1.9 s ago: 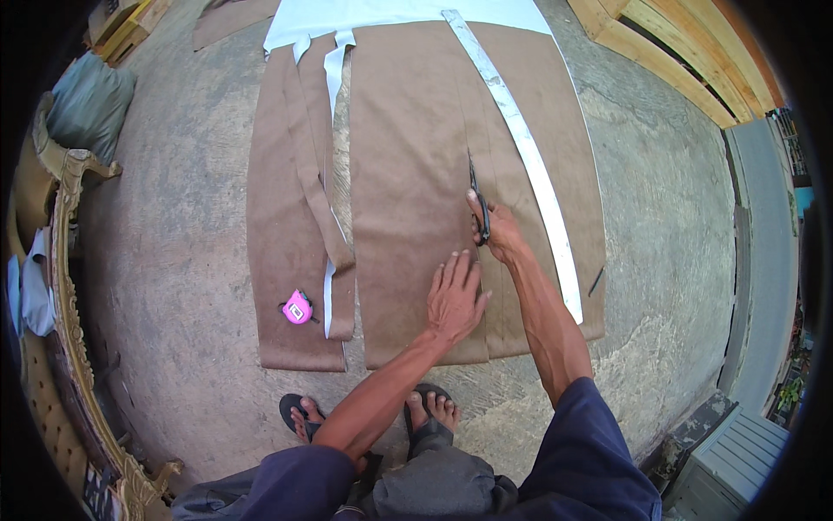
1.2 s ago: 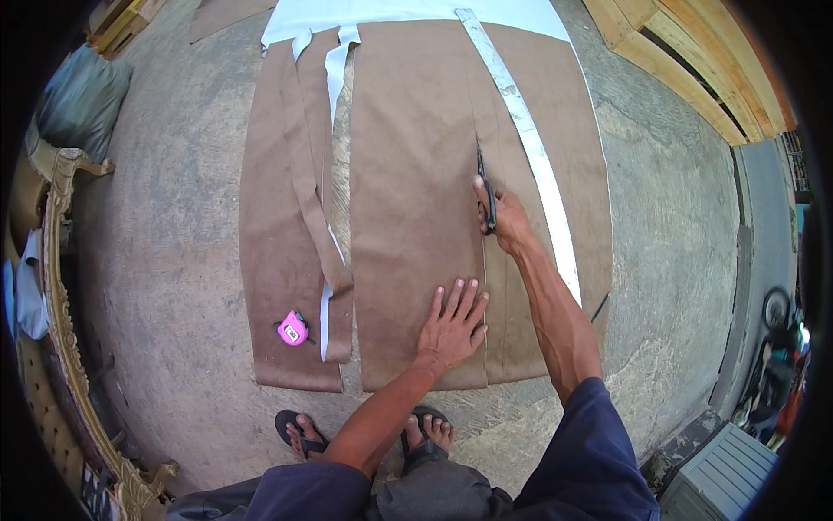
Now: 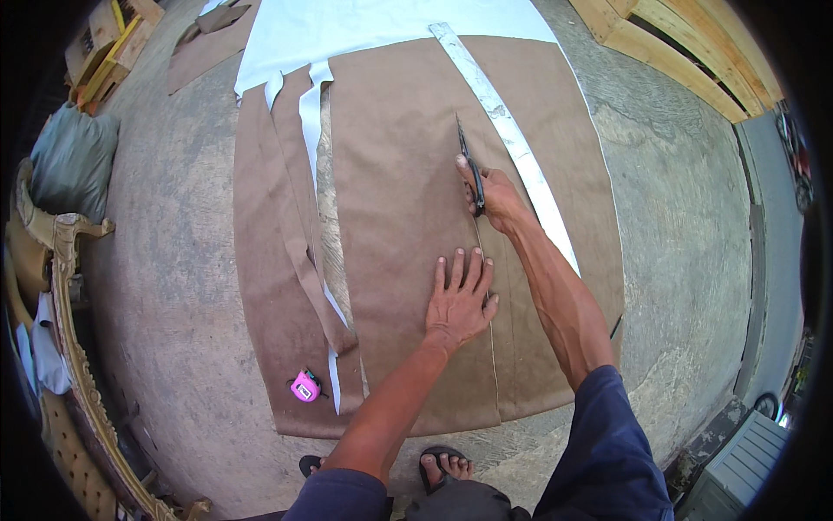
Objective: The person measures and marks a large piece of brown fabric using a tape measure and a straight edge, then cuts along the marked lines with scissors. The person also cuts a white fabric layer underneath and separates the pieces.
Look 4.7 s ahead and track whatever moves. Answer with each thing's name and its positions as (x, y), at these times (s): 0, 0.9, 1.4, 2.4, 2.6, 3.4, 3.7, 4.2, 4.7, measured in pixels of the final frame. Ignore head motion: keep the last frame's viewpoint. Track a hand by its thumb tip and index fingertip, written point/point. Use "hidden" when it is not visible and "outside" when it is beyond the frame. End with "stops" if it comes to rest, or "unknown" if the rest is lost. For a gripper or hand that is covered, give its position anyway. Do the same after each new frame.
black-handled scissors: (470, 168) (459, 118) (455, 103) (448, 72) (449, 66) (493, 124) (560, 240) (560, 389) (522, 451)
large brown fabric with white backing: (416, 208) (416, 208) (416, 208) (416, 208) (416, 208) (416, 208) (416, 208) (429, 220) (428, 213)
left hand: (493, 297)/(488, 260) (498, 300)/(492, 264) (499, 301)/(493, 266) (500, 304)/(495, 270) (500, 305)/(496, 271) (498, 302)/(492, 267) (491, 292)/(484, 256) (504, 407)/(486, 395) (497, 409)/(484, 403)
right hand: (456, 154)/(465, 180) (446, 105)/(458, 132) (439, 87)/(452, 111) (432, 58)/(442, 74) (431, 52)/(440, 67) (485, 130)/(505, 127) (556, 254)/(577, 241) (547, 399)/(564, 397) (512, 458)/(518, 457)

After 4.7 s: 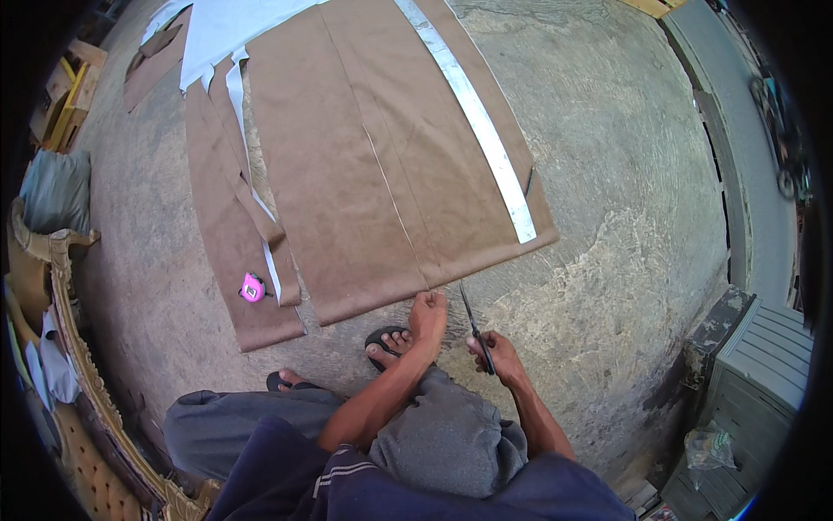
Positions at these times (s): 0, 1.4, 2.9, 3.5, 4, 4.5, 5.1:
black-handled scissors: (478, 335) (463, 323) (448, 272) (442, 245) (434, 226) (426, 203) (413, 174)
left hand: (439, 292)/(429, 293) (440, 282)/(440, 283) (440, 286)/(441, 287) (445, 285)/(445, 288) stops
right hand: (466, 342)/(478, 345) (454, 331)/(463, 335) (437, 279)/(447, 286) (429, 251)/(446, 265) (421, 229)/(436, 244) (412, 204)/(427, 220) (403, 174)/(417, 192)

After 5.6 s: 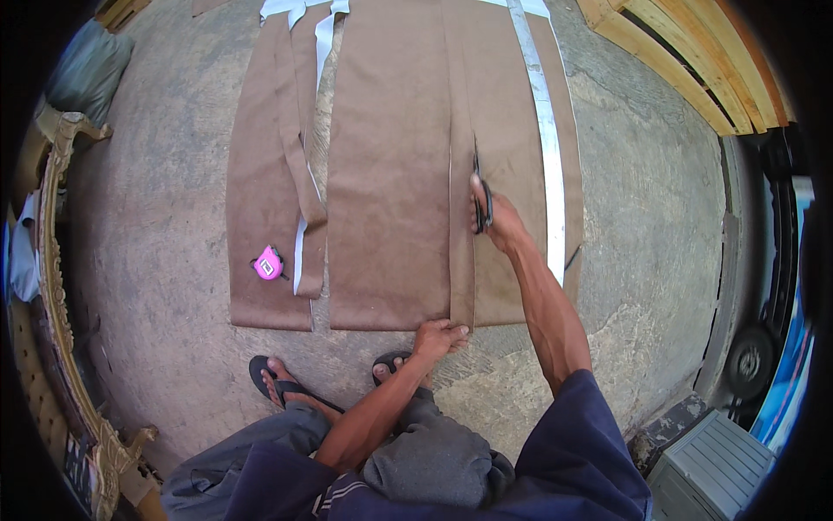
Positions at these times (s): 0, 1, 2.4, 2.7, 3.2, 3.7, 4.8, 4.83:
black-handled scissors: (480, 190) (471, 133) (462, 34) (445, 1) outside outside outside outside
left hand: (467, 328)/(463, 329) (462, 305)/(447, 299) (485, 199)/(482, 170) (484, 202)/(482, 172) (484, 204)/(483, 174) (485, 204)/(482, 175) stops
right hand: (472, 180)/(472, 202) (471, 145)/(474, 167) (468, 99)/(472, 122) (466, 86)/(470, 111) (469, 62)/(470, 89) (463, 51)/(470, 74) (462, 23)/(464, 44) (462, 20)/(464, 41)

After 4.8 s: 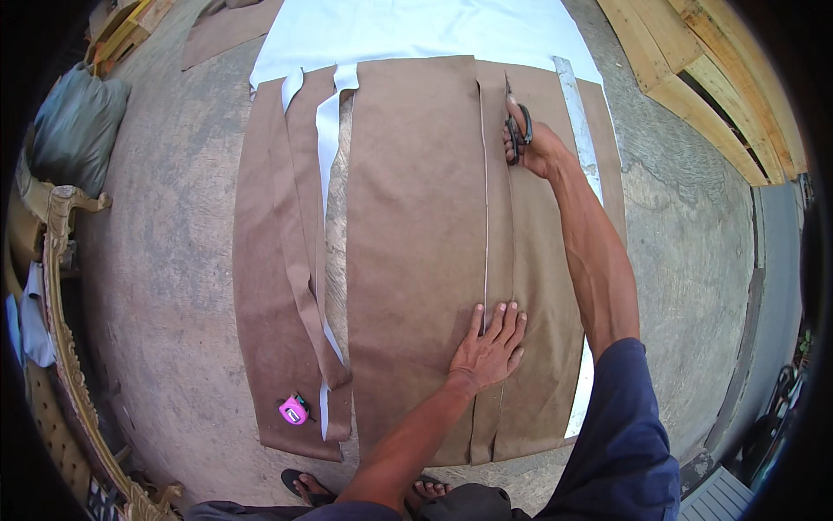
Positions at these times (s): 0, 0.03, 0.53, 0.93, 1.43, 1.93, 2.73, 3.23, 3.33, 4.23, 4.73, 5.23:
black-handled scissors: (515, 120) (514, 113) (508, 98) (505, 78) (527, 104) (627, 411) (622, 459) stops
pink tape measure: (294, 410) (294, 410) (294, 410) (294, 410) (294, 410) (294, 410) (291, 404) (299, 400) (353, 413) (441, 436) (438, 439) (440, 471)
long metal ruler: (592, 176) (592, 176) (592, 176) (592, 176) (592, 176) (592, 176) (592, 176) (614, 271) (629, 267) (653, 309) stops
black pen: (602, 389) (602, 389) (602, 389) (602, 389) (602, 389) (602, 389) (601, 394) (622, 406) (620, 408) (608, 427) (605, 428) (606, 445)
large brown fabric with white backing: (435, 241) (435, 241) (435, 241) (435, 241) (435, 241) (463, 256) (566, 347) (566, 347) (566, 347) (566, 347) (566, 347) (568, 361)
left hand: (521, 348)/(522, 314) (521, 347)/(522, 313) (521, 347)/(523, 312) (522, 348)/(524, 313) (520, 345)/(522, 311) (506, 335)/(508, 310) (316, 398)/(292, 380) (311, 383)/(289, 372) (355, 399)/(338, 380) (440, 427)/(435, 407) (441, 433)/(434, 412) (460, 439)/(450, 422)
right hand: (506, 103)/(508, 132) (506, 99)/(507, 128) (500, 82)/(506, 110) (499, 67)/(505, 94) (520, 105)/(526, 131) (614, 409)/(624, 414) (583, 381)/(593, 374) (603, 383)/(615, 382) (629, 379)/(634, 383) (593, 401)/(597, 404) (591, 402)/(596, 404) (590, 416)/(591, 417)

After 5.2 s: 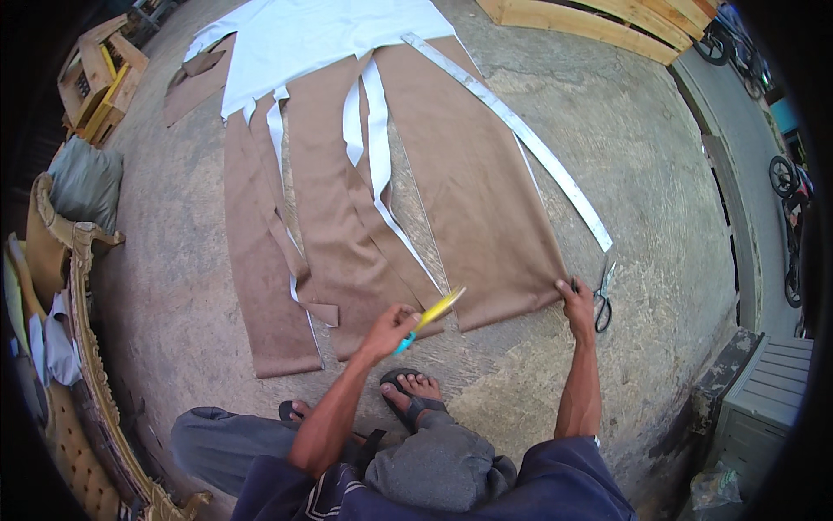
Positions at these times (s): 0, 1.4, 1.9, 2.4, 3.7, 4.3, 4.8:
pink tape measure: (404, 344) (483, 380) (485, 391) (490, 401) hidden hidden (506, 349)
black pen: (574, 287) (588, 326) (589, 346) (586, 349) hidden (556, 400) (542, 412)
large brown fabric with white backing: (442, 176) (468, 197) (488, 225) (495, 239) (483, 252) (492, 257) (489, 258)
left hand: (421, 319)/(413, 314) (496, 353)/(482, 354) (494, 367)/(475, 364) (502, 374)/(484, 371) (412, 159)/(417, 159) (448, 220)/(445, 207) (495, 332)/(491, 334)
right hand: (559, 284)/(563, 288) (577, 327)/(579, 325) (579, 351)/(579, 341) (577, 363)/(581, 356) (522, 380)/(537, 362) (549, 382)/(562, 391) (489, 341)/(505, 332)

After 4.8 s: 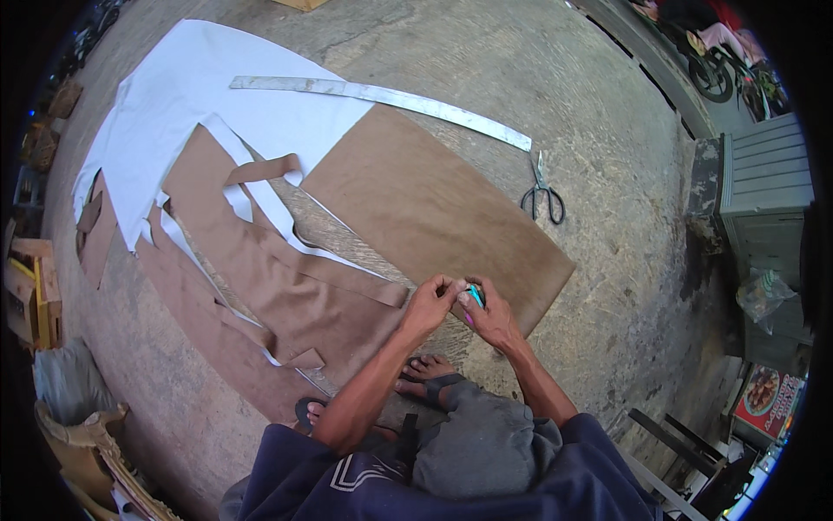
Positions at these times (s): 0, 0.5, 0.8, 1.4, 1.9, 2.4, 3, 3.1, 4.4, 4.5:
pink tape measure: (474, 297) (555, 368) (563, 371) (548, 361) (546, 359) (553, 371) (546, 371) (541, 373) (528, 363) (529, 360)
black pen: (555, 322) (550, 343) (561, 353) (555, 344) (556, 341) (559, 342) (555, 341) (552, 341) (534, 335) (535, 332)
large brown fabric with white backing: (416, 208) (416, 208) (416, 208) (416, 208) (416, 208) (416, 208) (412, 212) (404, 208) (397, 203) (397, 203)
left hand: (459, 285)/(458, 288) (344, 187)/(345, 196) (315, 166)/(315, 177) (340, 199)/(318, 179) (338, 199)/(317, 178) (323, 189)/(310, 177) (306, 169)/(298, 170) (291, 159)/(282, 159) (354, 191)/(332, 169) (351, 189)/(327, 170)
right hand: (456, 298)/(468, 279) (546, 365)/(544, 350) (557, 369)/(555, 368) (544, 359)/(544, 360) (543, 357)/(542, 361) (547, 361)/(545, 364) (541, 362)/(537, 365) (537, 363)/(534, 367) (522, 350)/(521, 355) (524, 350)/(523, 355)

